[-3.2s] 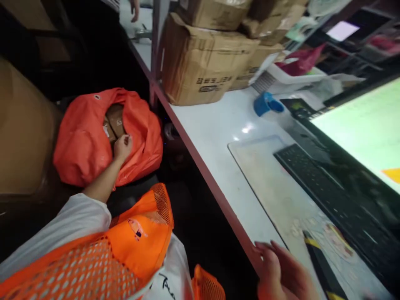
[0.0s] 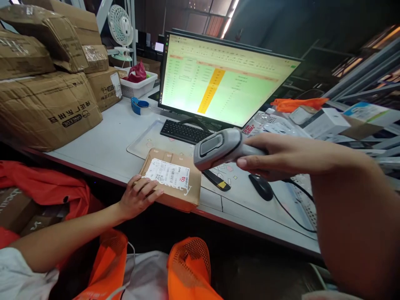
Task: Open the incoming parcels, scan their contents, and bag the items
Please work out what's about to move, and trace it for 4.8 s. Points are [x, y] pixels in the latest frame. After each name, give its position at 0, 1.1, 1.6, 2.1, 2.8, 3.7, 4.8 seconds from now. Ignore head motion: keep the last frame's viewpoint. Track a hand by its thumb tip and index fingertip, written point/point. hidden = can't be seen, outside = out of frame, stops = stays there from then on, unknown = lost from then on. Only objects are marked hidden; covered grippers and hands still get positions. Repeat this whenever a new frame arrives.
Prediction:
larger brown cardboard parcel: [171, 178] hidden [160, 160] [161, 161] [162, 162] [135, 136] [150, 143]
grey barcode scanner: [226, 148] [264, 174] [254, 174] stops
black and yellow utility knife: [216, 179] [216, 179] [216, 179] [216, 179] [213, 170] hidden [184, 140]
right hand: [269, 133]/[266, 147] [246, 160]/[252, 157] [216, 151]/[220, 149] [211, 145]/[213, 142] [202, 153]/[200, 158] unknown

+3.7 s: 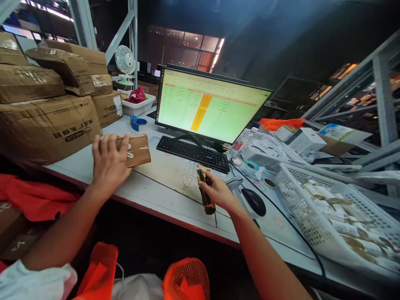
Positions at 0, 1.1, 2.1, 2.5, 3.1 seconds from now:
larger brown cardboard parcel: [131, 151] [144, 157] [160, 177] [165, 176] [166, 179]
black and yellow utility knife: hidden [176, 156] [199, 184] hidden hidden
left hand: [135, 161]/[128, 135] [143, 173]/[131, 141] [145, 182]/[136, 157] [163, 182]/[158, 170] [163, 176]/[160, 167]

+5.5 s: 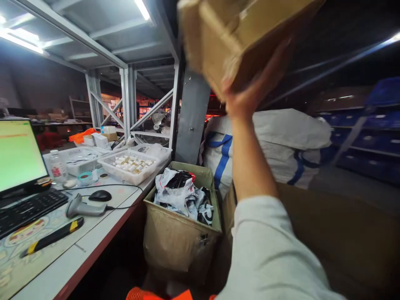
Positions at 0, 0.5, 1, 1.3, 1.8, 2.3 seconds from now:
grey barcode scanner: [84, 208] [84, 208] [85, 203] [82, 202] [44, 211] [73, 202]
right hand: [226, 87]/[254, 77] [127, 158]/[125, 152] [86, 214]/[89, 203] [83, 210]/[86, 205] [47, 219]/[66, 212] [75, 208]/[78, 202]

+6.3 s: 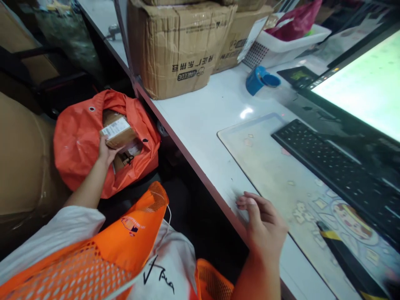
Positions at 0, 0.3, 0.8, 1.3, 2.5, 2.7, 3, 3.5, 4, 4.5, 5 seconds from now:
small brown parcel with label: hidden [175, 127] [318, 199] [316, 195] [307, 192] [305, 192] [311, 196] [319, 200] [318, 200] [315, 199] [313, 198]
right hand: [248, 197]/[244, 195] [257, 209]/[248, 205] [144, 179]/[145, 173] [147, 191]/[149, 183] unknown

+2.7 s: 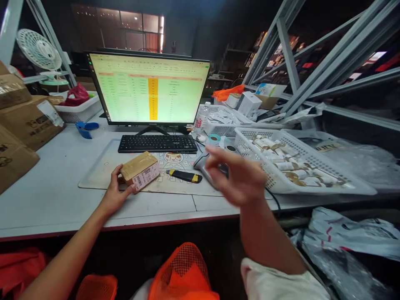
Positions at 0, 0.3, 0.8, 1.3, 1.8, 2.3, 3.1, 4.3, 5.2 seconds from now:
grey barcode scanner: [203, 167] [203, 167] [203, 167] [203, 167] [203, 167] [203, 167] [203, 167] [156, 190] [199, 170]
small brown parcel with label: [139, 172] [142, 171] [144, 171] [144, 171] [143, 171] [142, 171] [145, 171] [147, 162] [145, 167]
left hand: [135, 183]/[122, 164] [136, 184]/[124, 165] [137, 184]/[126, 165] [138, 184]/[127, 166] [138, 184]/[126, 166] [138, 187]/[123, 164] [139, 186]/[127, 161] [140, 172]/[131, 149] [141, 176]/[132, 150]
right hand: [213, 169]/[201, 158] [225, 162]/[225, 156] [220, 166]/[218, 161] [220, 165]/[217, 161] [219, 166]/[217, 162] [220, 167]/[219, 161] [219, 168]/[218, 162] [172, 201]/[169, 184] [198, 155]/[203, 152]

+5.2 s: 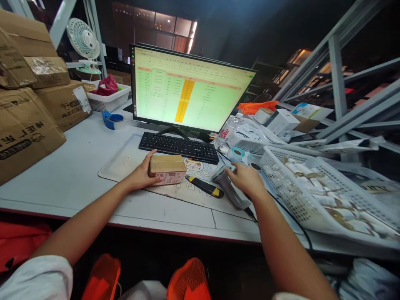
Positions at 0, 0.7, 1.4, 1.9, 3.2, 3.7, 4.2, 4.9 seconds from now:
grey barcode scanner: [230, 187] [235, 189] [244, 195] stops
black and yellow utility knife: [204, 187] [204, 187] [203, 181] [199, 176] [209, 185] [174, 160] [187, 162] [198, 186]
small brown parcel with label: [168, 170] [167, 169] [168, 169] [169, 170] [153, 158] [160, 161] [160, 171] [160, 179]
left hand: [163, 179]/[156, 150] [162, 178]/[154, 149] [161, 182]/[158, 155] [162, 184]/[160, 158] [155, 166]/[156, 140] [157, 170]/[161, 146] [160, 178]/[153, 147] [147, 190]/[148, 158]
right hand: [223, 168]/[228, 166] [197, 156]/[201, 156] [197, 179]/[195, 180] [194, 171]/[189, 170] [200, 177]/[198, 163] [175, 164]/[170, 149] [188, 170]/[176, 157] [206, 188]/[189, 183]

